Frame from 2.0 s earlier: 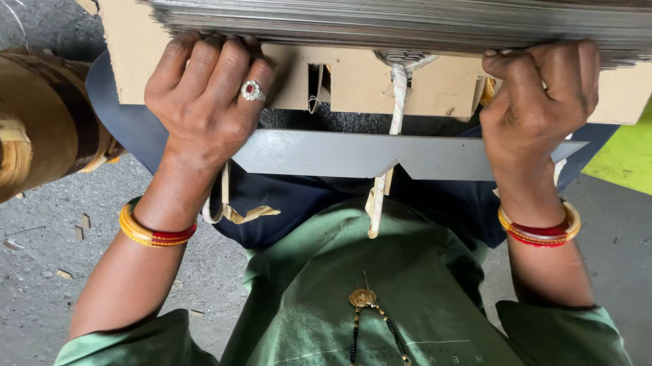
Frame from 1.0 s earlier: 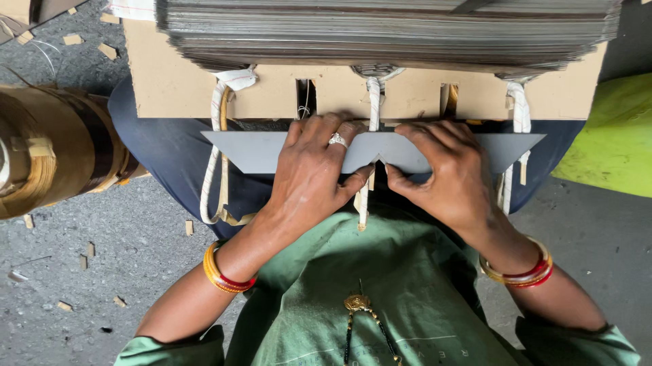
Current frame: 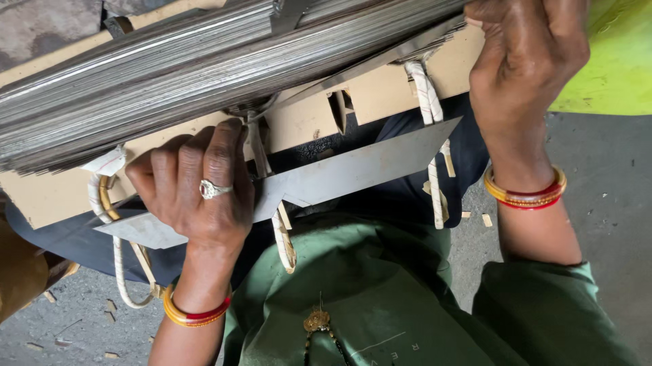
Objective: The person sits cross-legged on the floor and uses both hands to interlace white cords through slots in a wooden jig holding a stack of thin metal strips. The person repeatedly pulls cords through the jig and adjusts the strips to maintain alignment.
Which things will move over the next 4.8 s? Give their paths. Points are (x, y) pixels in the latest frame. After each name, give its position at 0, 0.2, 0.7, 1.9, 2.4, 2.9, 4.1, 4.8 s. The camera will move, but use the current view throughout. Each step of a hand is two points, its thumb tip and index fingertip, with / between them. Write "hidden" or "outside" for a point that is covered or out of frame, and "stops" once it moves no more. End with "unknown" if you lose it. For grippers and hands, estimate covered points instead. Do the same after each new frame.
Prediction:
thin grey notched metal strip: (260, 114) (257, 107) (254, 104) (265, 118) (272, 140) (295, 142) (238, 142) (263, 182)
left hand: (234, 133)/(228, 121) (236, 115)/(228, 100) (239, 115)/(232, 118) (243, 124)/(240, 128) (255, 156)/(253, 137) (289, 161)/(276, 146) (214, 161)/(215, 171) (235, 198)/(243, 189)
right hand: (503, 26)/(485, 19) (491, 33)/(486, 41) (502, 32)/(497, 39) (502, 16)/(502, 22) (516, 12)/(514, 17) (528, 9)/(523, 2) (525, 17)/outside (459, 52)/(469, 28)

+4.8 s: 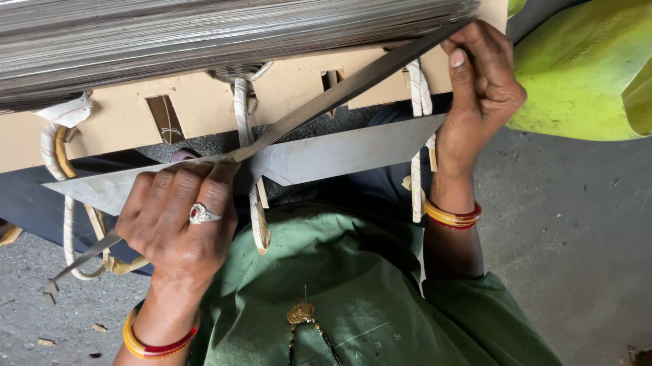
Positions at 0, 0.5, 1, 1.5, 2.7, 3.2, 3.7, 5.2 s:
thin grey notched metal strip: (244, 154) (249, 130) (254, 107) (253, 85) (233, 63) (223, 60) (207, 67) hidden
left hand: (213, 167)/(222, 156) (219, 138)/(223, 143) (242, 112)/(236, 117) (217, 101)/(231, 94) (171, 81)/(161, 60) (109, 96)/(110, 84) (147, 113)/(136, 93) (161, 199)/(158, 162)
right hand: (454, 50)/(466, 26) (453, 57)/(467, 27) (454, 74)/(466, 28) (457, 72)/(465, 25) (463, 49)/(453, 43) (428, 58)/(410, 48) (404, 70)/(384, 55) (315, 161)/(322, 145)

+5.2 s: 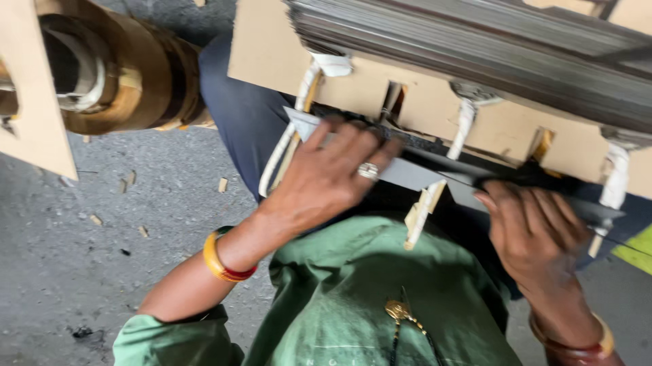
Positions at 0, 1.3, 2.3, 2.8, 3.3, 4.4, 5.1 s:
thin grey notched metal strip: (448, 168) (473, 79) (474, 82) (475, 84) hidden hidden hidden
thin grey notched metal strip: hidden (446, 171) (446, 171) (446, 171) (446, 171) (523, 102) (502, 122)
left hand: (364, 163)/(392, 135) (261, 36)/(271, 26) (344, 64)/(351, 47) (356, 75)/(366, 62) (399, 132)/(411, 101) (487, 106)/(497, 90) (471, 122)/(487, 111)
right hand: (481, 194)/(496, 184) (523, 98)/(542, 95) (553, 109)/(545, 110) (559, 117)/(556, 125) (559, 157)/(569, 152) outside outside

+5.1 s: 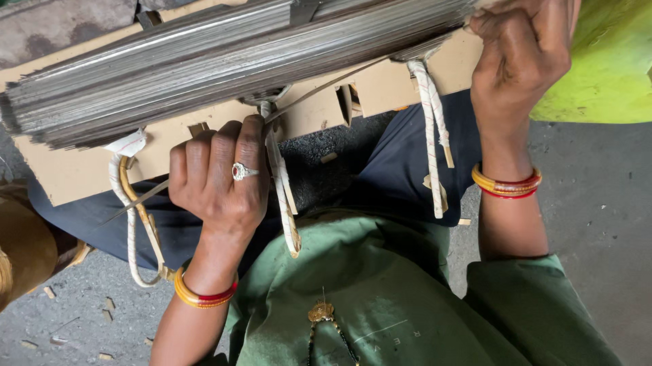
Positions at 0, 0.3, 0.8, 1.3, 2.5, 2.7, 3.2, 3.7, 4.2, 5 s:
thin grey notched metal strip: (270, 118) (282, 115) (258, 91) (257, 93) (262, 89) (264, 90) hidden hidden hidden hidden
rusty notched metal strip: (71, 22) (71, 22) (71, 22) (71, 22) (71, 22) (71, 22) (71, 22) (61, 27) (64, 25) outside
bunch of grey notched metal strips: hidden hidden hidden hidden hidden hidden hidden (92, 18) (94, 15) outside
left hand: (252, 130)/(252, 116) (258, 120)/(262, 105) (229, 113)/(217, 99) (227, 105)/(216, 93) (203, 119)/(194, 110) (200, 116)/(195, 107) outside (69, 46)/outside (65, 41)/outside outside
right hand: (487, 24)/(485, 30) (492, 23)/(490, 27) (480, 36)/(465, 30) (479, 41)/(456, 34) (464, 50)/(447, 59) (455, 53)/(444, 63) outside (159, 57)/outside (174, 47)/outside outside

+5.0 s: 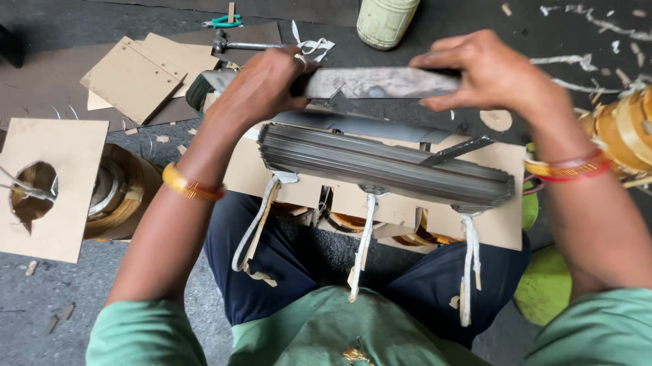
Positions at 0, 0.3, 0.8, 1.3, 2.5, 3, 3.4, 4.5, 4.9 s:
rusty notched metal strip: (351, 82) (375, 213) (369, 242) (372, 242) (368, 240) (366, 240) (366, 237) (386, 258) (380, 253)
bunch of grey notched metal strips: (351, 85) (374, 219) (368, 249) (371, 249) (367, 249) (367, 250) (368, 249) stops
left hand: (320, 93)/(330, 65) (326, 216)/(332, 194) (354, 268)/(355, 224) (364, 256)/(364, 227) (362, 260)/(361, 226) (358, 262)/(357, 226) (356, 261)/(355, 224) (360, 262)/(379, 247) (355, 263)/(375, 243)
right hand: (408, 108)/(392, 57) (472, 252)/(453, 204) (394, 272)/(401, 236) (378, 258)/(390, 237) (370, 260)/(381, 232) (375, 260)/(384, 233) (376, 257)/(381, 228) (392, 271)/(399, 259) (390, 272)/(387, 244)

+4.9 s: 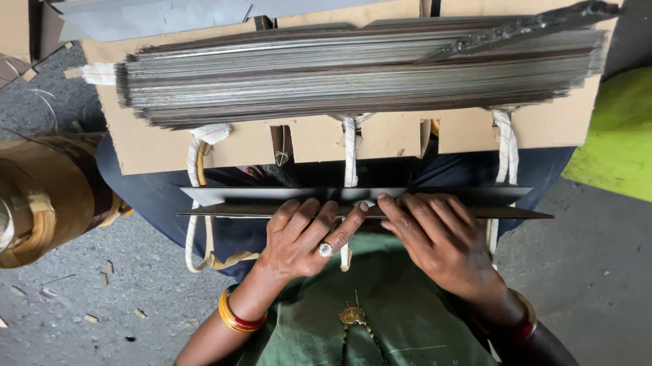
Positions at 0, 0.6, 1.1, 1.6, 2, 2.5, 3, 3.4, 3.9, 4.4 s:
rusty notched metal strip: (372, 212) (364, 106) (338, 120) (338, 113) (332, 113) (345, 112) (345, 117) (347, 111) (360, 107) hidden
left hand: (344, 224)/(364, 203) (138, 161)/(122, 149) (193, 157)/(173, 129) (193, 170)/(177, 132) (192, 169)/(176, 133) (168, 160)/(152, 129) (193, 129)/(190, 129) (195, 135)/(196, 129) (332, 116)/(336, 102) (325, 119)/(333, 106)
right hand: (391, 222)/(383, 192) (420, 138)/(429, 134) (410, 137)/(417, 123) (416, 136)/(416, 119) (398, 131)/(396, 116) (364, 121)/(369, 106) (414, 121)/(409, 120) (420, 116)/(412, 109) (441, 109)/(456, 107) (560, 90)/(571, 88)

